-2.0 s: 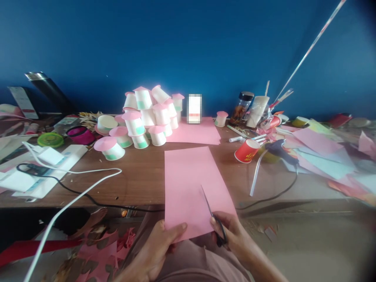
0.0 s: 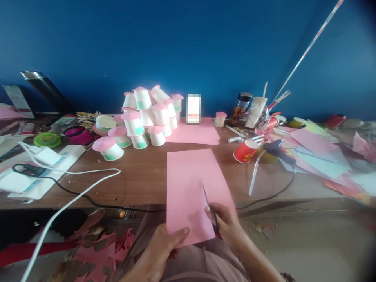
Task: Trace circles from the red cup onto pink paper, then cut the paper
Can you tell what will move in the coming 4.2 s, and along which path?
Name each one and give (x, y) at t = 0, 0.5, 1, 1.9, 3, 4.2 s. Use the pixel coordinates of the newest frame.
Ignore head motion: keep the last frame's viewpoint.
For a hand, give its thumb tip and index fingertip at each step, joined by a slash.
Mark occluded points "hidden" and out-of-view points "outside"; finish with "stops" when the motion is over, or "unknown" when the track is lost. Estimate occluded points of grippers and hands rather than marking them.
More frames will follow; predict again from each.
black-handled scissors: (210, 210) (211, 210) (210, 210) (210, 209) (212, 203) (212, 202)
large pink paper sheet: (195, 193) (195, 193) (193, 195) (194, 195) (195, 200) (196, 201)
right hand: (205, 206)/(200, 216) (205, 206)/(203, 217) (204, 206)/(202, 217) (204, 206)/(199, 214) (206, 200)/(206, 215) (206, 199)/(209, 215)

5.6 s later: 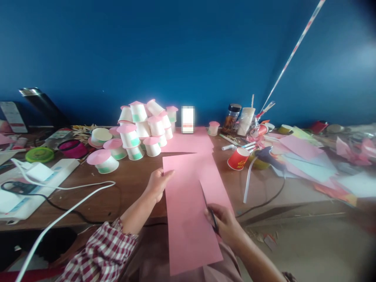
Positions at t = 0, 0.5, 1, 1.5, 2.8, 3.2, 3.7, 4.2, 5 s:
black-handled scissors: (209, 209) (208, 206) (206, 203) (207, 202) (206, 202) (207, 201) (207, 198) stops
right hand: (203, 208)/(203, 219) (202, 205)/(200, 214) (201, 202)/(200, 212) (202, 202)/(200, 213) (201, 203)/(201, 212) (201, 200)/(204, 211) (203, 196)/(206, 210) (201, 196)/(202, 206) (200, 196)/(201, 207)

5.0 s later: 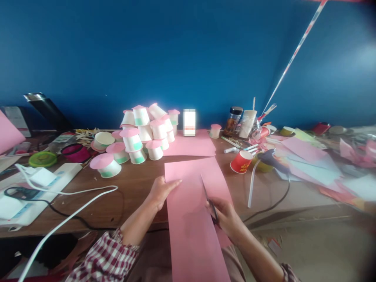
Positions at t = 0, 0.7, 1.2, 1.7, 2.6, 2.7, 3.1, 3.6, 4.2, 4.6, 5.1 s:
black-handled scissors: (209, 202) (209, 201) (209, 202) (210, 201) (207, 195) (207, 194) (206, 181) (205, 173) (205, 169) (203, 166) (209, 160)
large pink paper sheet: (192, 217) (192, 217) (191, 217) (191, 217) (192, 209) (192, 210) (190, 202) (191, 190) (191, 194) (190, 192) (187, 192)
left hand: (184, 180)/(180, 180) (184, 180)/(180, 181) (185, 180)/(180, 180) (184, 180)/(181, 181) (185, 182)/(182, 181) (185, 182)/(182, 181) (184, 170)/(181, 170) (184, 163)/(181, 163) (185, 166)/(182, 166) (184, 164)/(182, 164) (181, 161)/(181, 162)
right hand: (204, 201)/(205, 212) (204, 201)/(206, 213) (204, 202)/(208, 213) (205, 199)/(209, 212) (203, 193)/(206, 206) (203, 193)/(206, 206) (201, 179)/(200, 189) (199, 174)/(205, 182) (199, 167)/(202, 175) (197, 165)/(202, 173) (204, 159)/(205, 167)

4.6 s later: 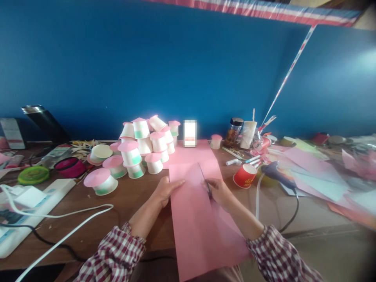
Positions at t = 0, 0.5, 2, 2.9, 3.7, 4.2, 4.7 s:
black-handled scissors: (206, 183) (212, 176) (261, 270) outside outside outside (208, 272)
large pink paper sheet: (193, 215) (190, 214) (195, 190) stops
pink paper strip: hidden (230, 224) (230, 225) (193, 230) (186, 227) (184, 216) (193, 216)
left hand: (186, 180)/(183, 179) (182, 176)/(182, 177) (229, 263)/(228, 273) (177, 272)/(175, 265) (167, 262)/(169, 263) (156, 250)/(157, 258) (160, 247)/(162, 257)
right hand: (200, 182)/(205, 190) (208, 176)/(208, 183) (262, 281)/(244, 266) outside outside outside outside/(196, 276)

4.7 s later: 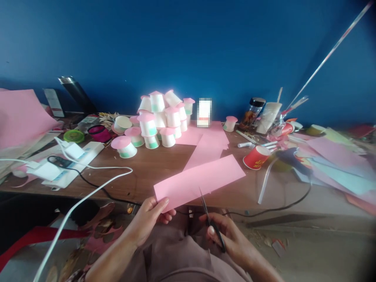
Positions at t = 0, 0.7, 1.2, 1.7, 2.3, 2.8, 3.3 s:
black-handled scissors: (209, 220) (210, 217) (210, 217) (210, 216) (211, 214) (209, 211) (208, 210)
right hand: (207, 227)/(198, 223) (207, 223)/(199, 221) (207, 222)/(201, 219) (206, 220)/(201, 220) (206, 218)/(200, 217) (204, 214)/(199, 213) (202, 213)/(200, 213)

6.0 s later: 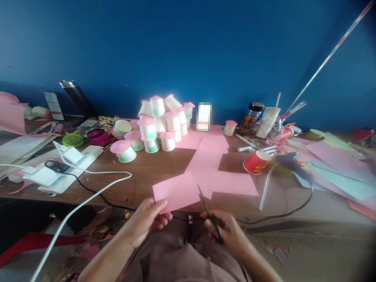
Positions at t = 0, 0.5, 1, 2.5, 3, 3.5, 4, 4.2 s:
black-handled scissors: (209, 214) (225, 238) (240, 240) (237, 233) (233, 232) (232, 233) (232, 233) (235, 239)
pink paper strip: (233, 183) (233, 183) (233, 183) (221, 197) (221, 197) (221, 210) (219, 210) (209, 210)
small pink paper piece: (177, 192) (187, 165) (190, 162) stops
left hand: (171, 200)/(169, 208) (182, 166)/(176, 173) (210, 184)/(212, 184) (195, 217)/(197, 216) (202, 209)/(203, 221) (200, 222)/(197, 231) (201, 218)/(201, 224) (191, 217)/(191, 223)
right hand: (204, 219)/(201, 220) (224, 243)/(214, 239) (240, 246)/(226, 239) (233, 236)/(225, 230) (229, 234)/(223, 234) (226, 238)/(222, 237) (226, 237)/(222, 236) (232, 245)/(224, 240)

